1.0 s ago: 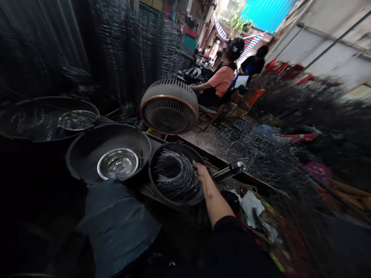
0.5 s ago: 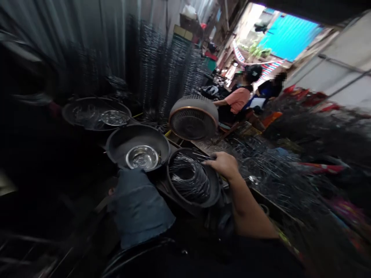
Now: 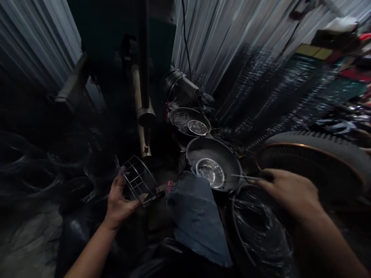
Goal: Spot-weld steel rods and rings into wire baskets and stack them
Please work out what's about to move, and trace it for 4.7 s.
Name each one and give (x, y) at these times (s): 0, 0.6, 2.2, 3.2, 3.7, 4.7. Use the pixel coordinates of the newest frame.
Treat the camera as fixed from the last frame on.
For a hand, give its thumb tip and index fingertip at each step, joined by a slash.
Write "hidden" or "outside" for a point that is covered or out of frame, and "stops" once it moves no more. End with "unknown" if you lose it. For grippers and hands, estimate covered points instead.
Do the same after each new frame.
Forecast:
round wire basket: (140, 180) (138, 171) (139, 161) (136, 159) (136, 159) (138, 157)
curved steel handle wires: (249, 178) (167, 149) (163, 144) (168, 143) (159, 143) (156, 142)
left hand: (145, 191)/(126, 167) (139, 181)/(126, 156) (140, 169)/(127, 145) (139, 169)/(124, 146) (139, 167)/(124, 145) (142, 163)/(127, 142)
right hand: (250, 180)/(254, 177) (174, 145)/(178, 145) (170, 139)/(174, 139) (182, 134)/(184, 136) (160, 146)/(164, 147) (160, 141)/(164, 141)

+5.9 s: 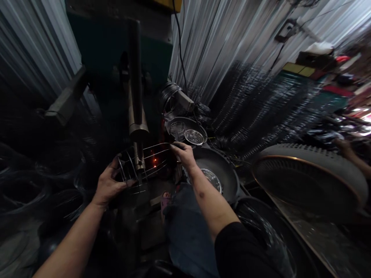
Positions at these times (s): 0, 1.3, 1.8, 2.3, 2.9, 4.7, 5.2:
round wire basket: (132, 171) (132, 210) (131, 202) (132, 190) (133, 176) (128, 169) (125, 177)
curved steel handle wires: (157, 154) (156, 193) (158, 179) (158, 167) (156, 158) (151, 150) (152, 147)
left hand: (135, 179)/(121, 155) (135, 225)/(120, 196) (136, 219)/(116, 193) unknown
right hand: (171, 146)/(171, 146) (157, 178)/(161, 173) (147, 176)/(151, 179) (151, 164)/(155, 167) (147, 152)/(152, 157) (148, 145)/(152, 151) (148, 144)/(152, 149)

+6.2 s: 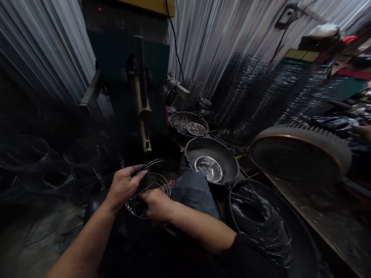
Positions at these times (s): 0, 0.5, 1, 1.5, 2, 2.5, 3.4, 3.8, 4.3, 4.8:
round wire basket: (148, 195) (157, 207) (160, 207) (160, 200) (161, 199) (160, 195) (157, 193) (158, 193) (158, 195) (151, 201)
curved steel handle wires: (152, 164) (151, 150) (148, 148) (146, 142) (147, 142) (146, 141) (146, 141) (147, 140) (146, 142) (153, 150)
left hand: (147, 170)/(146, 166) (146, 158)/(147, 151) (143, 151)/(145, 154) (140, 146)/(142, 145) (141, 145)/(143, 145) (136, 148)/(135, 146) (137, 148)/(136, 146) (137, 147)/(136, 146) (136, 149)/(135, 146) (136, 196)/(141, 199)
right hand: (140, 203)/(134, 197) (158, 151)/(154, 150) (156, 148)/(155, 149) (154, 142)/(153, 143) (155, 142)/(153, 143) (155, 142)/(155, 140) (158, 141)/(161, 140) (158, 141)/(163, 140) (158, 142)/(163, 142) (172, 154)/(175, 154)

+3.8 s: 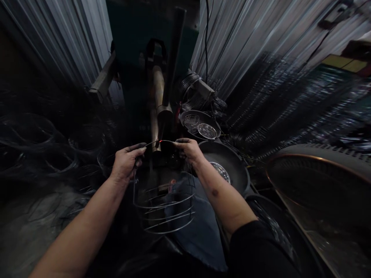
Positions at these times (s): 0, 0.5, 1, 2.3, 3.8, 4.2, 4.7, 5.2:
round wire basket: (165, 204) (165, 205) (156, 210) hidden (135, 169) (134, 159) (133, 162) (130, 159)
curved steel handle wires: (159, 141) (158, 143) (164, 152) hidden (161, 156) (157, 147) (156, 147) (154, 142)
short steel rod: hidden hidden hidden hidden (162, 156) (159, 145) (158, 145) (157, 141)
left hand: (148, 149)/(145, 145) (147, 150)/(144, 146) (138, 200)/(143, 204) unknown
right hand: (172, 143)/(176, 143) (171, 144)/(176, 145) (187, 163)/(189, 161) (217, 175)/(219, 176) (163, 158)/(163, 160) (160, 145)/(162, 148) (158, 147)/(159, 149) (138, 170)/(136, 171)

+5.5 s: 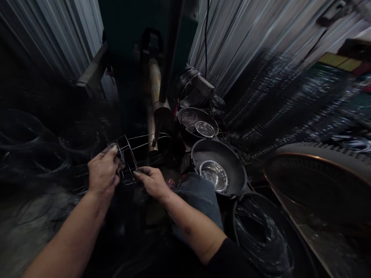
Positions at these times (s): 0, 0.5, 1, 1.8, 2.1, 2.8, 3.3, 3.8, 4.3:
round wire basket: (123, 161) (123, 164) (129, 198) (140, 196) (143, 178) (133, 185) (125, 183) (126, 168) (126, 161)
curved steel handle wires: (149, 141) (149, 144) (162, 176) (165, 179) (166, 180) (161, 170) (154, 167) (152, 154) (150, 147)
short steel rod: hidden hidden hidden hidden hidden (178, 173) (159, 166) (157, 150) (156, 144)
left hand: (120, 147)/(119, 154) (119, 146)/(117, 156) (115, 191)/(125, 175) (141, 220)/(146, 210) (145, 177)/(137, 173) (129, 184)/(128, 181) (120, 186)/(118, 178) (121, 166)/(120, 162) (121, 156)/(120, 153)
right hand: (132, 173)/(131, 176) (133, 173)/(131, 176) (143, 186)/(145, 193) (208, 173)/(209, 174) (213, 173)/(214, 175) (183, 177)/(181, 176) (160, 168)/(161, 171) (158, 153)/(160, 156) (157, 145)/(160, 147)

